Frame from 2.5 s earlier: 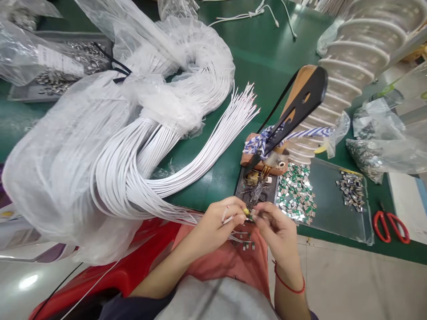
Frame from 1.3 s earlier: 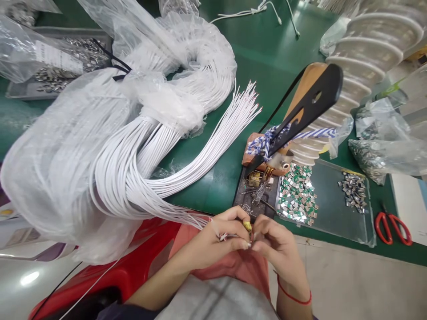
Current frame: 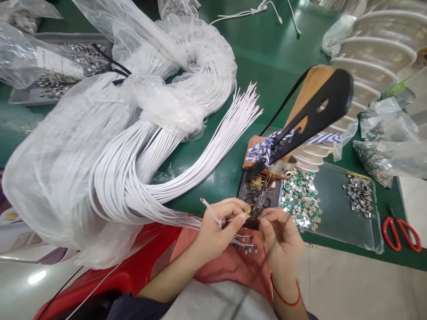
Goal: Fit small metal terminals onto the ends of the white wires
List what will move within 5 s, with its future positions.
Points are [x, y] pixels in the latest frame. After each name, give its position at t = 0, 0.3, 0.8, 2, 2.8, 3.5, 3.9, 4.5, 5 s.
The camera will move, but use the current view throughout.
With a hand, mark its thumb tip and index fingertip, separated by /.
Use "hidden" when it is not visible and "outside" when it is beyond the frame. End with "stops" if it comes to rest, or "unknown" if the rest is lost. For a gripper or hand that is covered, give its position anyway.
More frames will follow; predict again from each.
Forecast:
small green circuit board connector: [251, 213] [248, 215] [251, 213] [260, 261] hidden hidden hidden hidden hidden
small green circuit board connector: hidden hidden hidden hidden hidden hidden [286, 211] [260, 232] [254, 234]
white wire: [232, 219] [229, 221] [232, 219] [241, 258] hidden hidden hidden hidden hidden
white wire: hidden hidden hidden hidden [237, 254] [231, 219] [232, 222] [234, 238] [233, 236]
left hand: [248, 213]/[244, 228] [245, 214]/[241, 230] [250, 211]/[243, 228] [232, 237]/[237, 252] [258, 280]/[250, 270] [244, 218]/[246, 225] [246, 220]/[248, 229] [253, 239]/[256, 246] [245, 234]/[249, 244]
right hand: [263, 219]/[262, 224] [261, 220]/[262, 227] [258, 218]/[259, 226] [263, 258]/[258, 265] [245, 252]/[246, 262] [284, 212]/[284, 212] [289, 210]/[291, 215] [264, 234]/[261, 233] [256, 238]/[255, 238]

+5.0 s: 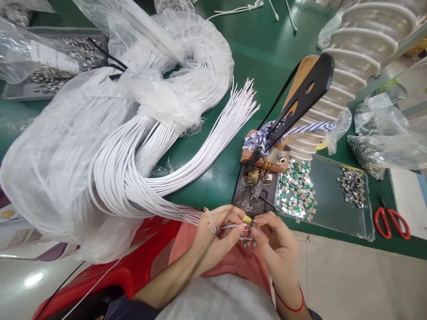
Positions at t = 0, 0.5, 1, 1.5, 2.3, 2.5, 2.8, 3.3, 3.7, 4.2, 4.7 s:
small green circuit board connector: [252, 224] [250, 221] [253, 212] [251, 207] [251, 207] [250, 210] [251, 213] [249, 211] [250, 218] [252, 232] [248, 207]
white wire: [231, 226] [229, 223] [231, 211] [231, 211] [230, 211] [230, 212] [230, 212] [230, 216] [232, 223] [232, 230] [230, 211]
left hand: [243, 224]/[246, 233] [241, 219]/[243, 230] [242, 207]/[245, 217] [243, 206]/[247, 216] [242, 207]/[246, 217] [241, 208]/[244, 219] [240, 208]/[243, 219] [243, 214]/[246, 222] [247, 218]/[245, 234] [252, 231]/[251, 242] [242, 206]/[238, 221]
right hand: [253, 228]/[252, 228] [253, 225]/[252, 227] [259, 211]/[258, 216] [256, 211]/[256, 218] [253, 211]/[254, 217] [255, 213]/[255, 218] [259, 214]/[257, 217] [253, 214]/[248, 213] [254, 221]/[249, 214] [252, 230]/[249, 224] [259, 211]/[257, 216]

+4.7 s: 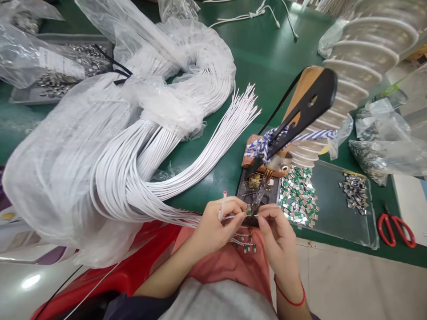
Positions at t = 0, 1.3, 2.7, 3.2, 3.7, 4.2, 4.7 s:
small green circuit board connector: [250, 212] [249, 209] [246, 211] [247, 245] hidden hidden hidden
white wire: [231, 217] [230, 214] [228, 215] [229, 242] [232, 263] hidden hidden
left hand: [244, 212]/[240, 227] [246, 209]/[242, 224] [245, 209]/[235, 225] [246, 241]/[237, 259] [219, 222]/[218, 252] [239, 242]/[242, 266] [248, 242]/[244, 256]
right hand: [260, 217]/[258, 221] [256, 216]/[254, 220] [256, 217]/[256, 223] [250, 237]/[247, 242] [243, 267]/[244, 270] [239, 250]/[239, 260] [248, 240]/[249, 249]

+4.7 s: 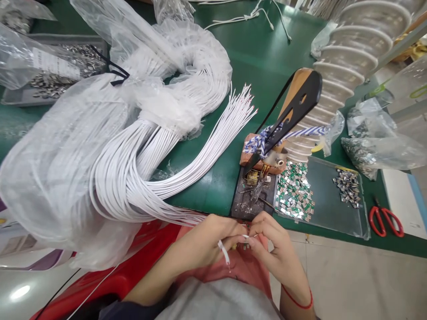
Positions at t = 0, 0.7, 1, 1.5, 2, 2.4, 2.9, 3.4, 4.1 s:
small green circuit board connector: hidden [295, 191] [275, 212] [250, 219] [251, 219] [252, 212] stops
white wire: [239, 236] [233, 221] [231, 220] [230, 218] [231, 216] [231, 211] stops
left hand: [247, 237]/[244, 251] [249, 225]/[248, 229] [247, 222]/[248, 229] [244, 216]/[243, 226] [243, 214]/[241, 223] [243, 208]/[243, 218] stops
right hand: [247, 235]/[249, 243] [298, 189]/[298, 194] [279, 211]/[278, 211] [252, 222]/[249, 218] [257, 219]/[256, 218] [258, 210]/[258, 217] [256, 211]/[256, 217] [256, 212]/[256, 218] [254, 214]/[254, 219]

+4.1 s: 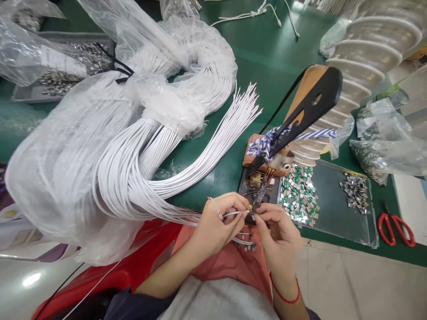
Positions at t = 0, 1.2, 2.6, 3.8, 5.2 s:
small green circuit board connector: [254, 214] [250, 235] [249, 211] stops
white wire: [233, 213] [234, 238] [231, 214] stops
left hand: [245, 209]/[245, 221] [244, 234]/[245, 252] [244, 210]/[239, 225] [245, 209]/[241, 223] [246, 207]/[241, 223]
right hand: [257, 217]/[256, 223] [253, 238]/[246, 233] [265, 217]/[261, 220] [258, 216]/[256, 221] [257, 215]/[255, 220]

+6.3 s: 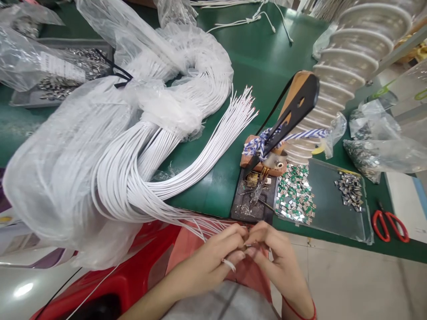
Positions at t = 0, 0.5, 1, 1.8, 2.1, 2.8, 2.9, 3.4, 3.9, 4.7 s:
white wire: [234, 249] [246, 257] hidden hidden hidden hidden hidden hidden hidden hidden
white wire: [229, 264] [201, 239] [202, 239] [199, 237] [200, 240] [200, 238] [200, 237] [200, 236] [203, 228] [202, 228]
left hand: [245, 250]/[249, 262] [226, 236]/[230, 255] [223, 235]/[239, 247] [220, 231]/[237, 242] [220, 235]/[237, 243] [220, 231]/[236, 241] [221, 231]/[235, 241] [220, 230]/[236, 242] [219, 219]/[230, 237] [220, 220]/[232, 234]
right hand: [247, 245]/[245, 248] [266, 257]/[271, 260] [259, 248]/[258, 243] [255, 243]/[255, 249] [257, 238]/[255, 245] [255, 240]/[254, 250] [255, 239]/[253, 249] [254, 241]/[252, 249] [244, 249]/[242, 258] [244, 248]/[240, 259]

